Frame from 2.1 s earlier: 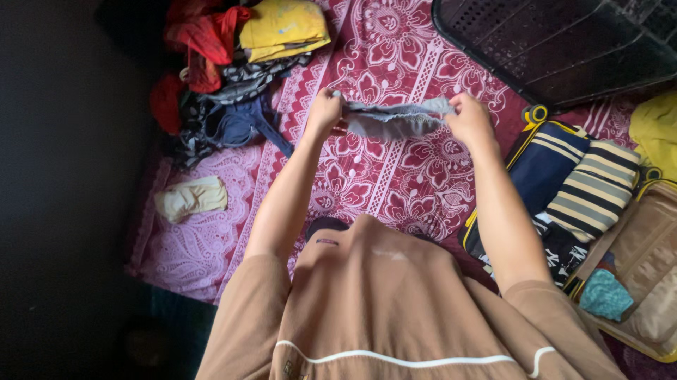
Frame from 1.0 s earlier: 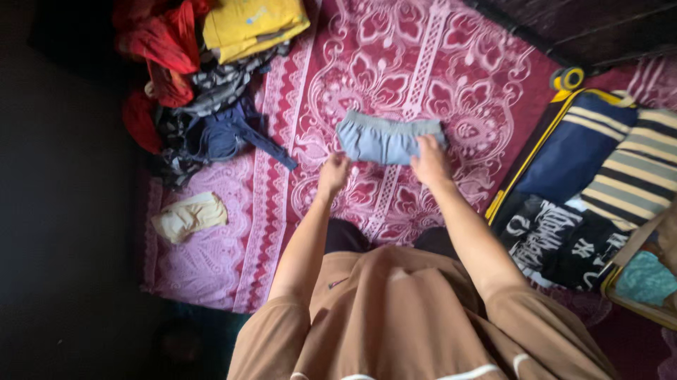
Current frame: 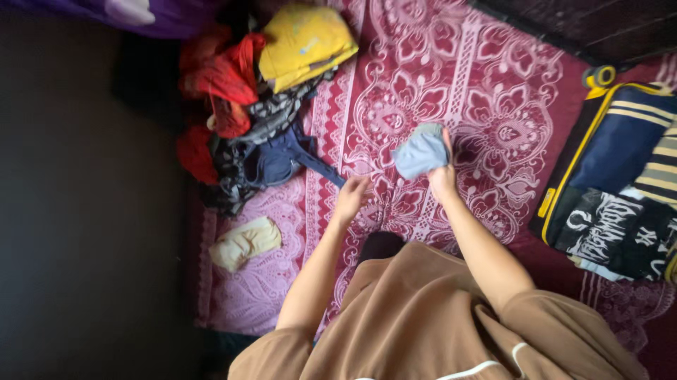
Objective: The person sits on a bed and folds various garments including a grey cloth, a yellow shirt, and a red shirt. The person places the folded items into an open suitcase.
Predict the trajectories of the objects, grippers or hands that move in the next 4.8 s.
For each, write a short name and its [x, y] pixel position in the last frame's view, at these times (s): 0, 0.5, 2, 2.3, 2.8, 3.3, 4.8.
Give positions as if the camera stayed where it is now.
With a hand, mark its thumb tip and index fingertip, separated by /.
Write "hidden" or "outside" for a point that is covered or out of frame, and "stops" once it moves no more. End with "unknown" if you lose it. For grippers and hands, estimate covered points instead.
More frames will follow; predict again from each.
grey-blue underwear: [421, 152] [464, 159] outside outside outside outside outside
left hand: [366, 179]/[369, 178] [425, 148]/[432, 154] outside/[671, 179] outside outside outside [398, 228]/[398, 226]
right hand: [441, 147]/[450, 129] [494, 165]/[482, 145] outside outside outside outside [635, 199]/outside

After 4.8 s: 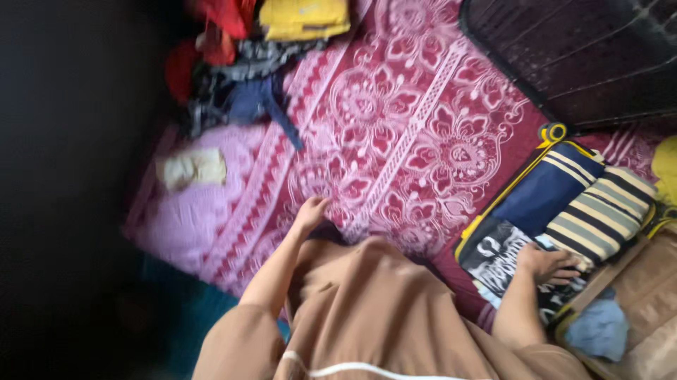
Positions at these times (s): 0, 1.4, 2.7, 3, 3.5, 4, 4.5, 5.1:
cream underwear: [191, 168] [352, 124] [421, 180] [388, 206] [435, 110] [399, 171] [406, 161] [405, 165]
left hand: [329, 196]/[331, 197] [333, 141]/[338, 122] [359, 160]/[350, 153] [342, 164]/[342, 160] [363, 101]/[357, 103] [343, 160]/[341, 160] [367, 155]/[391, 140] [402, 161]/[403, 140]
right hand: [536, 240]/[575, 248] [343, 138]/[353, 127] [490, 208]/[484, 212] [474, 212]/[471, 217] [506, 163]/[504, 161] [458, 210]/[456, 212] [422, 186]/[426, 160] [412, 166]/[421, 155]

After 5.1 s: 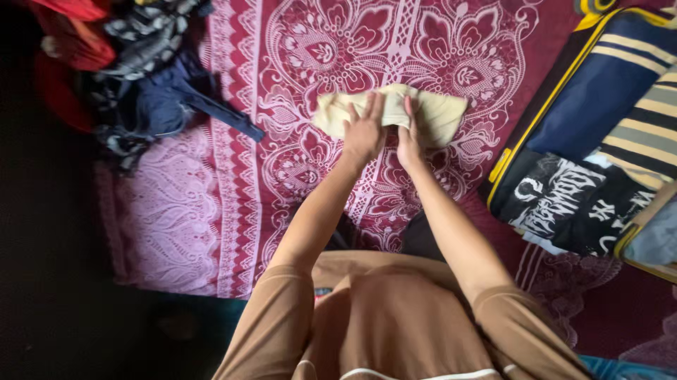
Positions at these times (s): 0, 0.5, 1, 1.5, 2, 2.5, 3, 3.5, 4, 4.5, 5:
cream underwear: [391, 114] [397, 135] [406, 105] [408, 123] [386, 120] [452, 170] [570, 226] [670, 241] [676, 229] [668, 231] outside
left hand: [386, 118]/[379, 89] [417, 166]/[401, 124] [351, 108]/[374, 98] [330, 113]/[345, 95] [391, 120]/[393, 101] [453, 147]/[458, 143] [536, 183]/[526, 184] [559, 183]/[547, 183] [564, 180]/[548, 182] [545, 170]/[537, 171] [529, 175]/[521, 177]
right hand: [400, 119]/[407, 99] [432, 140]/[406, 120] [473, 118]/[427, 89] [498, 129]/[459, 88] [393, 183]/[380, 138] [469, 169]/[455, 151] [592, 242]/[583, 223] outside outside [660, 214]/outside [624, 186]/outside

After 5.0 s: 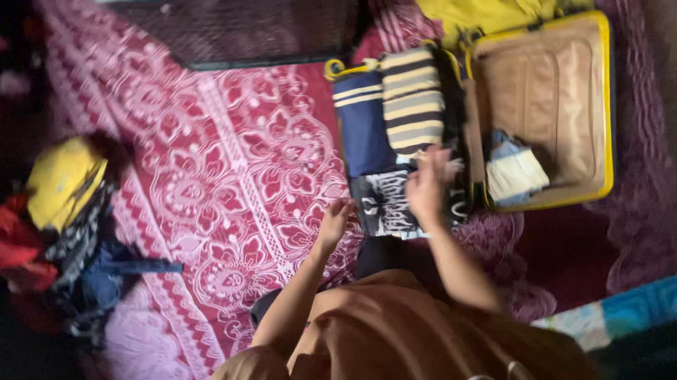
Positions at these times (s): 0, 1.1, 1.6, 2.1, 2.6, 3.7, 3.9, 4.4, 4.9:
yellow T-shirt with grey sleeves: [66, 182] [66, 182] [66, 182] [66, 180] outside [64, 326] [68, 310] [34, 327] [54, 333]
left hand: [349, 203]/[353, 204] [125, 298]/[97, 298] [84, 241]/[64, 241] [75, 213]/[79, 217] outside outside outside outside outside
right hand: [417, 174]/[435, 146] [240, 279]/[244, 273] [242, 260]/[247, 256] [271, 273]/[277, 271] [211, 244]/[216, 238] [144, 274]/[110, 232] [150, 260]/[154, 243] [130, 258]/[163, 263] [68, 249]/[40, 204]

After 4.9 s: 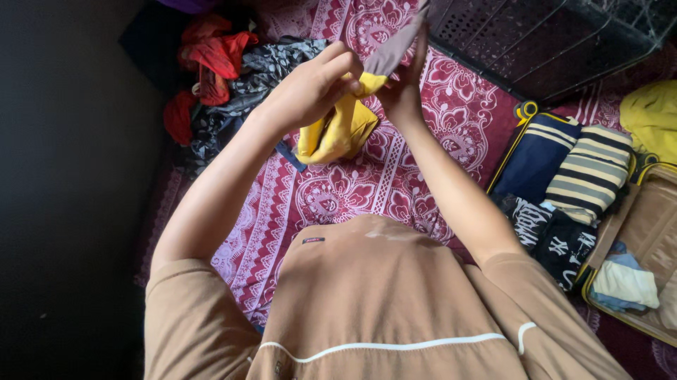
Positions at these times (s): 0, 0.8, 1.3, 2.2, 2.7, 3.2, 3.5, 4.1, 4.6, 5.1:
yellow T-shirt with grey sleeves: [338, 118] [337, 127] [367, 132] [326, 102] [378, 136] [374, 14] [370, 106] [374, 178] [379, 177] [383, 172]
left hand: [358, 85]/[354, 75] [313, 87]/[304, 73] [351, 59]/[351, 55] [176, 63]/[180, 50] [228, 51]/[233, 35] [195, 33]/[204, 18] [263, 168]/[270, 160] [294, 248]/[298, 247] [298, 184]/[303, 180] [310, 198]/[302, 193]
right hand: [366, 77]/[415, 33] [372, 91]/[371, 80] [378, 132]/[380, 110] [488, 108]/[484, 103] [485, 81]/[491, 76] [521, 52]/[528, 38] [458, 164]/[454, 155] [430, 251]/[430, 245] [445, 211]/[445, 205] [444, 210]/[451, 208]

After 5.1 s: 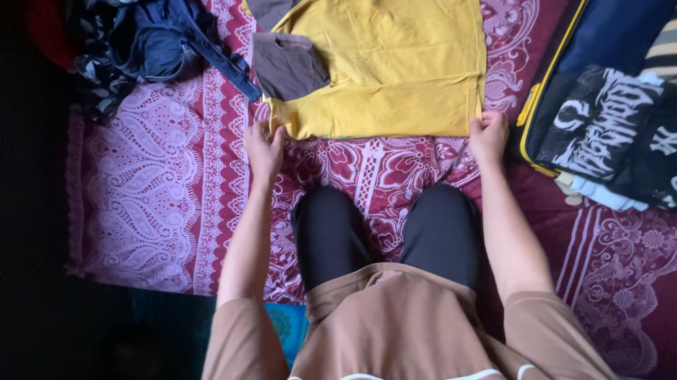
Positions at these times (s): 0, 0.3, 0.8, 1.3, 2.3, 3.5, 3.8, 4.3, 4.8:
yellow T-shirt with grey sleeves: [379, 72] [374, 76] [372, 123] [374, 121] [374, 120] [367, 106] [376, 110] [371, 132] [368, 150]
left hand: [276, 127]/[264, 123] [263, 122]/[264, 122] [268, 174]/[259, 162] [266, 123]/[260, 122] [303, 144]/[289, 121] [299, 45]/[300, 19] [309, 29]/[311, 24] [270, 122]/[271, 109] [286, 185]/[289, 173]
right hand: [473, 118]/[484, 115] [485, 121]/[490, 120] [473, 171]/[482, 165] [482, 133]/[489, 131] [444, 150]/[458, 122] [433, 63]/[436, 34] [443, 61]/[450, 49] [451, 122]/[454, 110] [457, 157]/[457, 146]

